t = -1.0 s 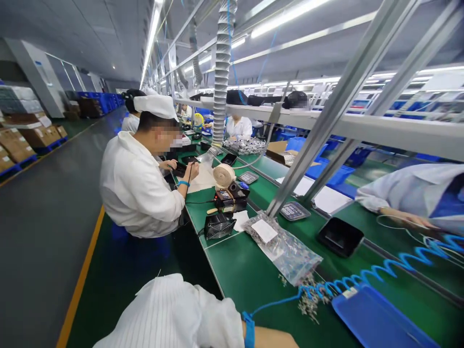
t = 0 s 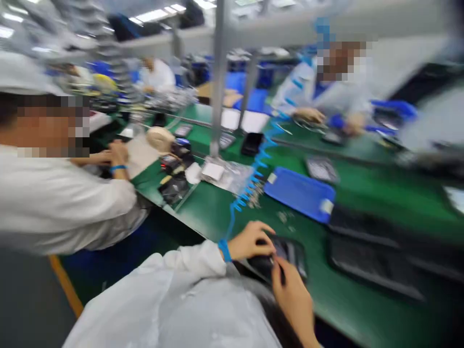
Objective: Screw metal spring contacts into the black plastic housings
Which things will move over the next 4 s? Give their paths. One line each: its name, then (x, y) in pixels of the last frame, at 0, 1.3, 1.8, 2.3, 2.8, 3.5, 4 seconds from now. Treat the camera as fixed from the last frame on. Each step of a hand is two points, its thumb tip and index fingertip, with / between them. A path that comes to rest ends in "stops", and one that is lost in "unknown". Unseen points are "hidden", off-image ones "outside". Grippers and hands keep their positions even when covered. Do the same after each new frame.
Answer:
black plastic housing: (279, 259) (298, 262) stops

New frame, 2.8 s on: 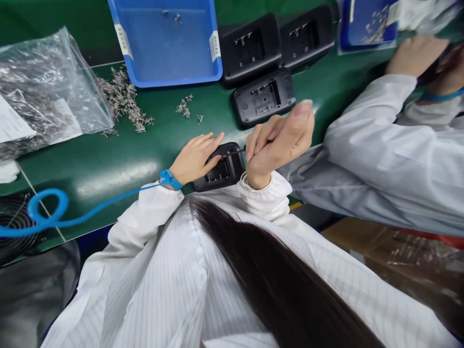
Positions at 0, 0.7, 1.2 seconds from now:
right hand: (308, 114)/(259, 117) (292, 94)/(245, 111) (251, 181)/(244, 183)

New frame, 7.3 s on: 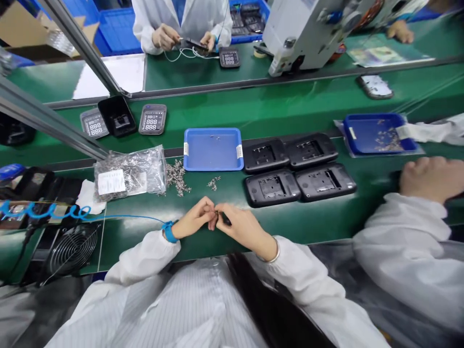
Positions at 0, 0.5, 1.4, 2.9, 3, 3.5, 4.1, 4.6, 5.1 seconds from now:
black plastic housing: hidden hidden hidden (304, 206) (304, 206) (304, 206) (304, 206) (275, 232) (214, 244)
black screwdriver: (223, 217) (245, 179) hidden (246, 228) (257, 233) hidden hidden hidden hidden
left hand: (218, 212)/(213, 212) (207, 201)/(206, 199) (207, 203)/(205, 200) (231, 218)/(241, 218) unknown
right hand: (220, 217)/(215, 214) (217, 209)/(218, 208) (212, 208)/(212, 208) (248, 231)/(242, 229) (257, 235)/(252, 235) (268, 238)/(271, 244) (359, 276)/(348, 265) (262, 247)/(260, 233) (207, 270)/(198, 247)

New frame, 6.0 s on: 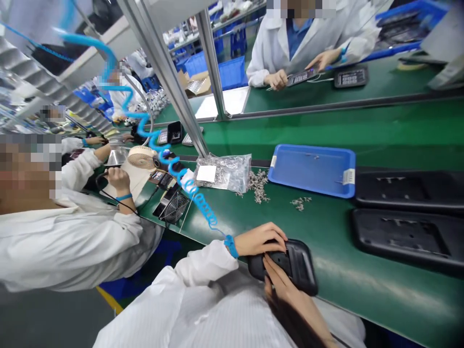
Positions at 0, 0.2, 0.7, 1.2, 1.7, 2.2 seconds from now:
black screwdriver: hidden hidden hidden hidden (321, 304) (321, 257)
left hand: (285, 253)/(284, 252) (287, 255)/(291, 240) (285, 255)/(280, 251) (290, 257)/(297, 237) (291, 258)/(299, 237) (291, 249)/(300, 230)
right hand: (271, 275)/(260, 259) (270, 273)/(261, 260) (269, 273)/(263, 260) (269, 276)/(263, 263) (307, 287)/(293, 290) (357, 256)/(335, 256)

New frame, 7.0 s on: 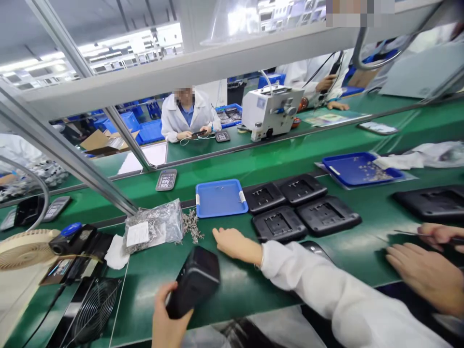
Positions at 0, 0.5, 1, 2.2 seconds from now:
black plastic housing: (194, 281) (191, 172) stops
left hand: (183, 301)/(172, 276) (188, 166)/(190, 171) (189, 168)/(179, 164) (211, 260)/(211, 261)

